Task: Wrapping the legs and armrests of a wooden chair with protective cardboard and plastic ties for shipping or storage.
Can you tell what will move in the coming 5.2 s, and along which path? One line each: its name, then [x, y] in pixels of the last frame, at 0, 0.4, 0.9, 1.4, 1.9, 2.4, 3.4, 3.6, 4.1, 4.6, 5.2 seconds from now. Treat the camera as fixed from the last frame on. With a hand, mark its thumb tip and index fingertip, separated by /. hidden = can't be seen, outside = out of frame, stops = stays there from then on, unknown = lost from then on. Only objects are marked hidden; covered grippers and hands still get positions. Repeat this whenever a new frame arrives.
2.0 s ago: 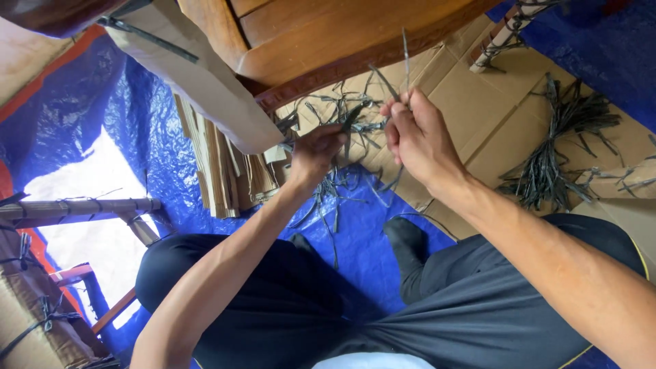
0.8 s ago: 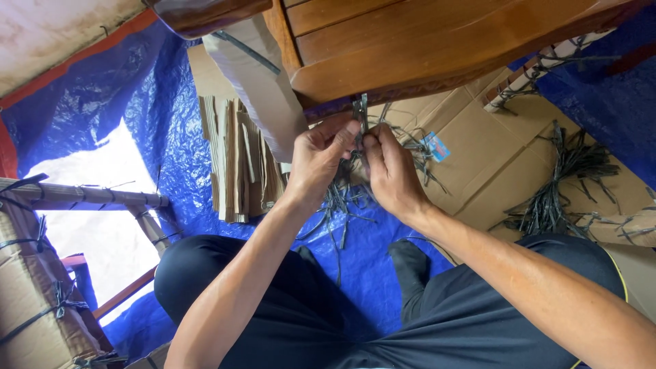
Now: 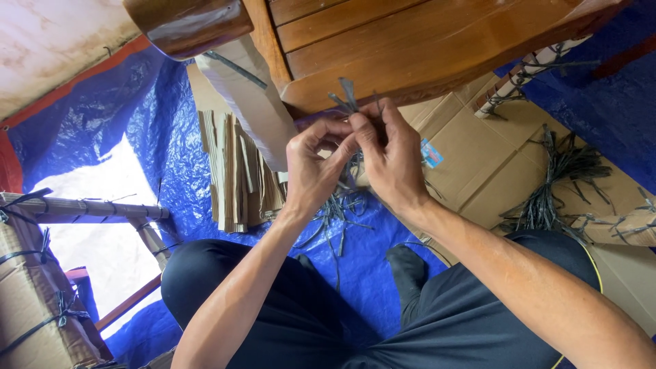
bundle of dark plastic ties: [356, 123] [359, 123] [355, 120] [351, 121] [387, 117] [472, 131] [425, 146] [420, 151] [407, 154] [434, 131] [458, 110]
bundle of dark plastic ties: hidden hidden hidden hidden hidden [340, 166] [343, 166] [353, 180] [364, 180] [359, 174] [345, 170]
left hand: [359, 136]/[355, 131] [358, 137]/[357, 133] [350, 128]/[351, 118] [350, 125]/[350, 121] [372, 131]/[374, 115] [349, 183]/[345, 175] [358, 171]/[356, 183] [371, 188]/[363, 185] [384, 191]/[374, 197] [362, 182]/[374, 176] [357, 177]/[361, 173]
right hand: [355, 119]/[360, 117] [366, 112]/[365, 119] [362, 118]/[364, 119] [356, 123]/[350, 132] [375, 101]/[371, 116] [471, 104]/[455, 139] [409, 135]/[403, 159] [399, 139]/[397, 169] [370, 160]/[374, 153] [416, 109]/[395, 118] [449, 82]/[437, 90]

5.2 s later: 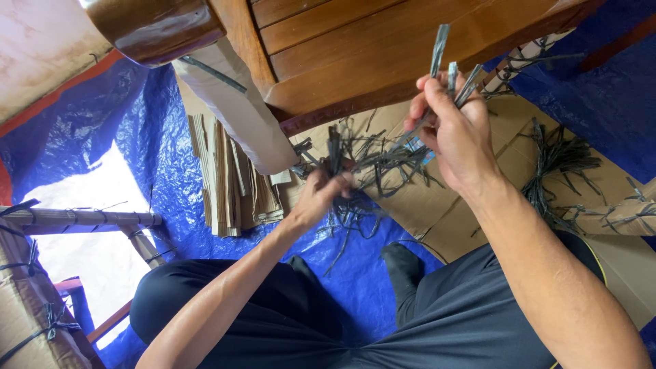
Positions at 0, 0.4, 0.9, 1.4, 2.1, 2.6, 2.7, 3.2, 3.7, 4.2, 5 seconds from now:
bundle of dark plastic ties: [441, 108] [436, 113] [428, 121] [385, 135] [466, 109] [455, 100] [445, 103] [438, 106] [449, 103] [415, 114] [445, 103]
bundle of dark plastic ties: [335, 169] [312, 160] [313, 150] [323, 142] [297, 134] [331, 148] [347, 163] [348, 155] [330, 149] [340, 161] [306, 137]
left hand: [347, 176]/[351, 172] [324, 148]/[332, 153] [326, 139]/[340, 146] [345, 138]/[354, 147] [299, 125]/[322, 133] [353, 148]/[355, 146] [376, 160]/[364, 153] [377, 150]/[374, 156] [349, 140]/[345, 155] [365, 153]/[363, 160] [316, 127]/[337, 137]
right hand: [431, 80]/[420, 89] [423, 87]/[411, 99] [418, 91]/[403, 104] [353, 129]/[359, 130] [485, 68]/[461, 90] [478, 55]/[454, 78] [465, 59]/[444, 80] [451, 64]/[426, 85] [456, 68]/[428, 80] [382, 103]/[378, 97] [433, 77]/[415, 96]

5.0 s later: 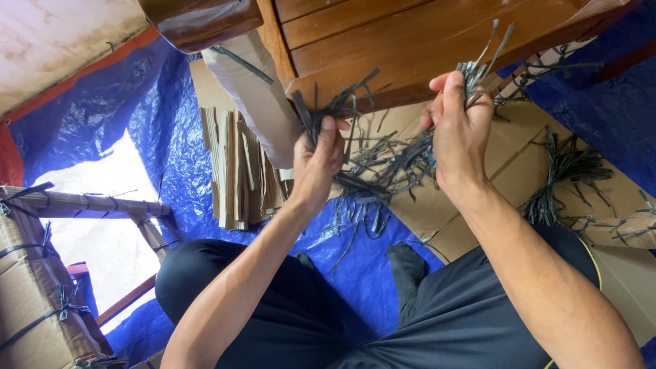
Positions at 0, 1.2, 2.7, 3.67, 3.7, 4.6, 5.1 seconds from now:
bundle of dark plastic ties: [459, 103] [450, 102] [409, 126] [411, 127] [413, 127] [470, 93] [415, 127]
bundle of dark plastic ties: [318, 131] [348, 153] [331, 133] [303, 123] [303, 123] [316, 127] [341, 137]
left hand: [329, 122]/[349, 133] [357, 154]/[366, 163] [367, 118]/[369, 110] [332, 107]/[341, 112] [332, 106]/[341, 113] [345, 124]/[347, 112] [368, 140]/[369, 132]
right hand: [449, 77]/[429, 95] [430, 80]/[412, 80] [377, 115]/[374, 115] [384, 114]/[382, 126] [386, 114]/[381, 124] [452, 70]/[430, 89] [391, 124]/[386, 147]

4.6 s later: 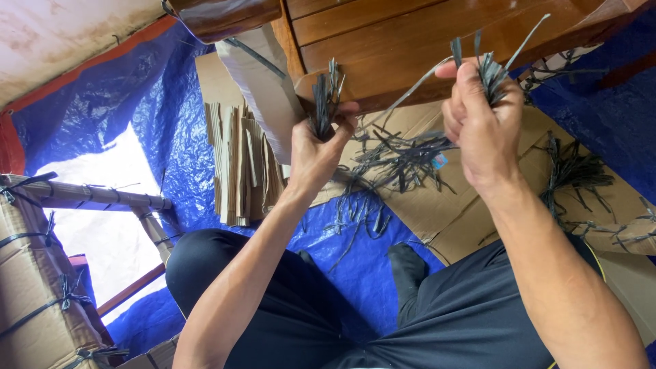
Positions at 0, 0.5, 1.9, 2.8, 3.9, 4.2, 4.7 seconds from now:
bundle of dark plastic ties: [482, 92] [425, 125] [425, 134] [415, 127] [427, 107] [459, 106] [415, 117]
bundle of dark plastic ties: [323, 123] [348, 134] [275, 104] [338, 131] [349, 133] [337, 131] [342, 131]
left hand: [353, 121]/[355, 109] [375, 137]/[376, 129] [307, 95]/[309, 99] [377, 137]/[369, 140] [364, 127]/[380, 133] [353, 123]/[369, 131] [356, 128]/[370, 132]
right hand: [465, 69]/[442, 87] [401, 122]/[394, 144] [412, 128]/[409, 126] [372, 141]/[382, 134] [414, 92]/[394, 97] [469, 68]/[437, 98] [392, 105]/[388, 117]

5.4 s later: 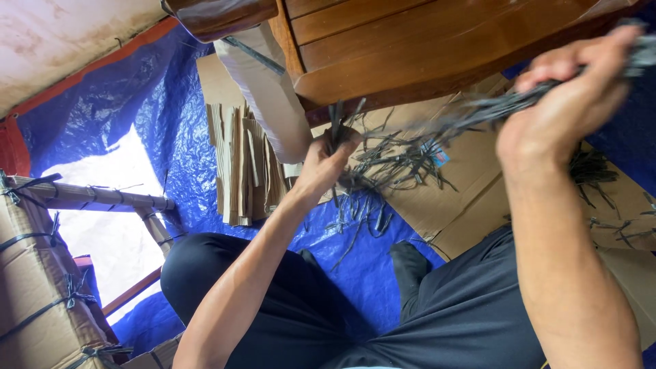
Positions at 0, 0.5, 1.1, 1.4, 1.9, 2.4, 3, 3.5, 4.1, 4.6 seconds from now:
bundle of dark plastic ties: [533, 94] [483, 95] [404, 117] [488, 91] [548, 103] [393, 126] [394, 126] [419, 115] [433, 117] [385, 168]
bundle of dark plastic ties: [336, 138] [327, 128] [351, 141] [355, 141] [315, 128] [336, 124] [347, 125] [359, 134] [348, 146] hidden
left hand: [355, 142]/[362, 143] [336, 124]/[356, 134] [363, 141]/[379, 157] [366, 144]/[374, 161] [329, 121]/[341, 139] [346, 124]/[361, 139] [354, 131]/[366, 153] [365, 137]/[376, 156] [370, 145]/[378, 131] [378, 194]/[376, 195]
right hand: [610, 44]/[569, 75] [458, 65]/[469, 103] [381, 112]/[365, 120] [514, 50]/[484, 79] [653, 48]/[607, 81] [366, 124]/[362, 122] [371, 118]/[371, 122] [402, 100]/[391, 125] [429, 86]/[418, 122] [355, 168]/[373, 178]

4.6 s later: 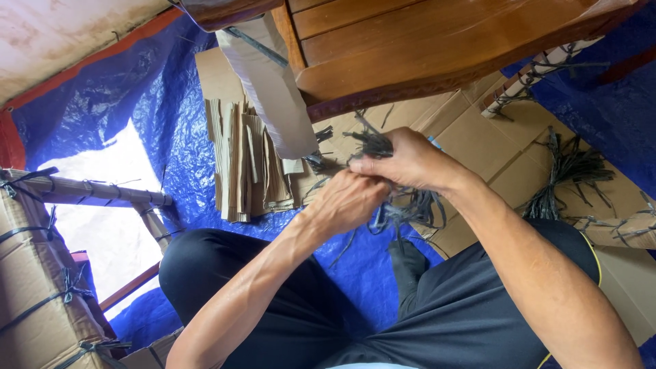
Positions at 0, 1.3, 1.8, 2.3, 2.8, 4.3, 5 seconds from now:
bundle of dark plastic ties: [384, 164] [425, 115] [399, 118] [479, 118] [547, 102] [597, 131] [482, 133]
left hand: [378, 191]/[376, 191] [399, 131]/[384, 86] [404, 97]/[398, 92] [169, 88]/[188, 86] unknown
right hand: [354, 164]/[373, 174] [420, 80]/[410, 118] [380, 119]/[387, 132] [456, 86]/[457, 118] [541, 49]/[522, 82] [637, 118]/[586, 128] [479, 125]/[471, 103]

